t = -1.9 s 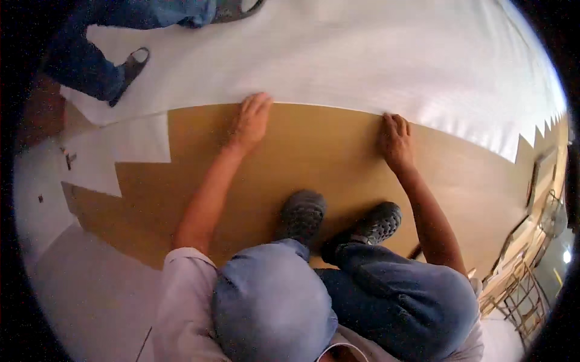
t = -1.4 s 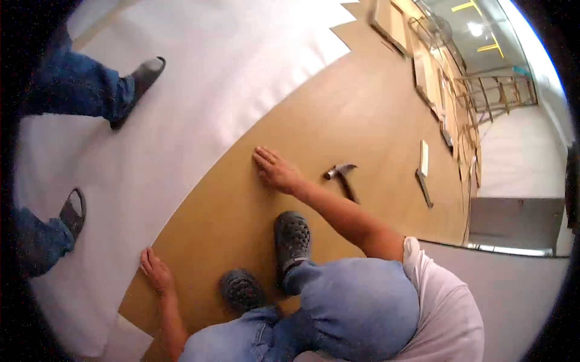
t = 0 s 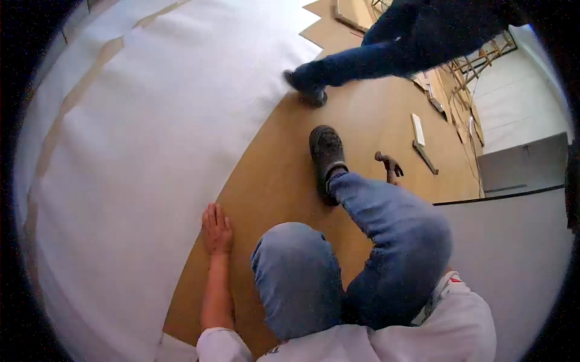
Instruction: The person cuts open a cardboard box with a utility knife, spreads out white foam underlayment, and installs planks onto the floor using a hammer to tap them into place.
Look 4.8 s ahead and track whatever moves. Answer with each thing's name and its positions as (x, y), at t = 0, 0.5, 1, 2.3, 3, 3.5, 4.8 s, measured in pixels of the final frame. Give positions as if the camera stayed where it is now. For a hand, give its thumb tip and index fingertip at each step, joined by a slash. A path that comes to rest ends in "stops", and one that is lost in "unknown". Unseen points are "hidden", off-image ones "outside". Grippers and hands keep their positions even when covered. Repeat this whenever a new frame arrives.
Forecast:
claw hammer: (391, 171) (382, 118) (358, 88) (366, 83) stops
wood-look floor plank: (352, 11) (352, 11) (352, 11) (349, 19) (353, 21) (354, 31) (279, 70)
left hand: (226, 218)/(218, 204) (237, 199)/(227, 187) (222, 191)/(215, 181) (325, 45)/(319, 36) (324, 46)/(318, 35) (326, 44)/(321, 39) (226, 100)/(218, 111)
right hand: (389, 195)/(392, 196) (378, 130)/(383, 130) (357, 95)/(362, 95) (357, 26)/(363, 29) (365, 30)/(365, 31) (364, 60)/(364, 64) (306, 67)/(297, 71)

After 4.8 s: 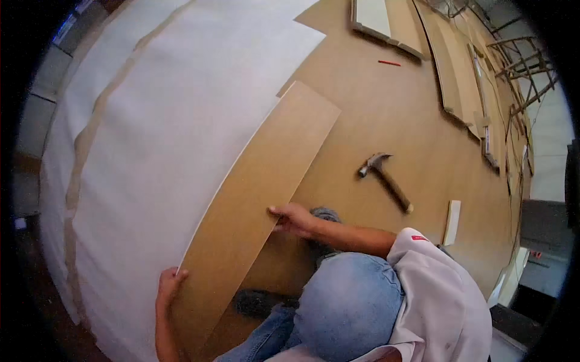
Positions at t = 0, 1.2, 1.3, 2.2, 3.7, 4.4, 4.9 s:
claw hammer: (383, 177) (383, 177) (383, 177) (383, 177) (390, 176) (261, 68) (262, 72)
wood-look floor plank: (243, 201) (243, 205) (244, 203) (246, 208) (249, 207) (258, 205) (264, 199)
left hand: (189, 269)/(186, 277) (178, 268)/(179, 280) (176, 268)/(177, 279) (185, 265)/(188, 273) (201, 273)/(189, 267) (201, 280)/(189, 276) (198, 281)/(188, 273)
right hand: (276, 201)/(267, 201) (293, 159)/(288, 167) (294, 158)/(288, 168) (295, 161)/(304, 171) (388, 179)/(392, 167) (256, 73)/(252, 74) (254, 75)/(254, 75)

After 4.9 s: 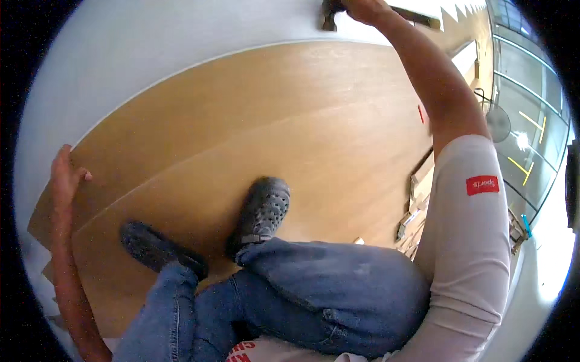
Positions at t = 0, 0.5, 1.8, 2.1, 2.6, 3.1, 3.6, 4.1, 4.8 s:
claw hammer: (362, 11) (362, 16) (342, 157) (343, 153) hidden hidden hidden hidden hidden
wood-look floor plank: (208, 105) (198, 111) (154, 114) (155, 109) (155, 109) (155, 109) (154, 103) (152, 98) (163, 102)
left hand: (80, 169)/(74, 152) (86, 170)/(77, 147) (60, 171)/(53, 169) (81, 198)/(63, 196) (133, 275)/(123, 271) (92, 269)/(87, 267) (62, 255)/(54, 248) stops
right hand: (349, 3)/(346, 2) (346, 14)/(344, 9) (345, 147)/(346, 145) (348, 139)/(351, 139) (263, 68)/(265, 68) (143, 137)/(149, 120) (57, 181)/(56, 163) (49, 184)/(54, 169) (56, 185)/(56, 166)

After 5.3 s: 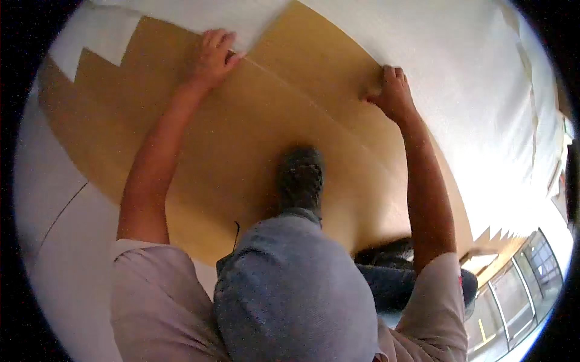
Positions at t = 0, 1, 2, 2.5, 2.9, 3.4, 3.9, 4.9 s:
claw hammer: hidden hidden (417, 252) (417, 252) (412, 254) (411, 255) (412, 259) (425, 262)
wood-look floor plank: (385, 125) (375, 136) (369, 131) stops
left hand: (237, 51)/(231, 33) (213, 51)/(215, 37) (323, 41)/(334, 27) (281, 74)/(294, 57) (282, 78)/(285, 60) (487, 129)/(485, 110) (441, 157)/(445, 150) (438, 187)/(443, 185)
right hand: (366, 91)/(380, 75) (351, 84)/(365, 58) (393, 113)/(409, 104) (428, 225)/(430, 223) (410, 254)/(410, 258) (412, 250)/(410, 255) (413, 253)/(408, 258) (453, 259)/(450, 260)

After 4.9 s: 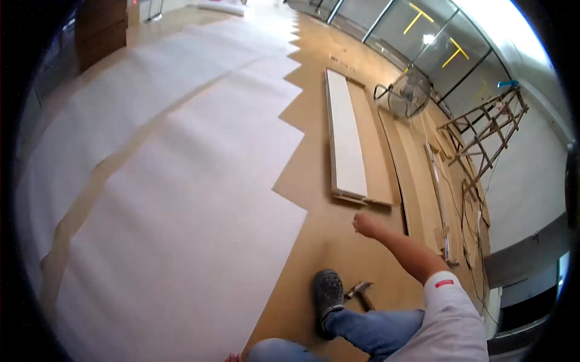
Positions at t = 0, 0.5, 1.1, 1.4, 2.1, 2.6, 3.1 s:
wood-look floor plank: (345, 131) (344, 130) (335, 134) (335, 128) (306, 184) (277, 238) (262, 264)
left hand: outside/(243, 359) outside/(239, 361) outside/(236, 361) outside/(245, 359) (248, 294)/(237, 286) (230, 319)/(226, 315) outside
right hand: (355, 225)/(359, 223) (344, 185)/(357, 189) (313, 183)/(320, 184) (317, 176)/(321, 179) (290, 254)/(283, 253) (317, 226)/(308, 227) (294, 250)/(285, 251)

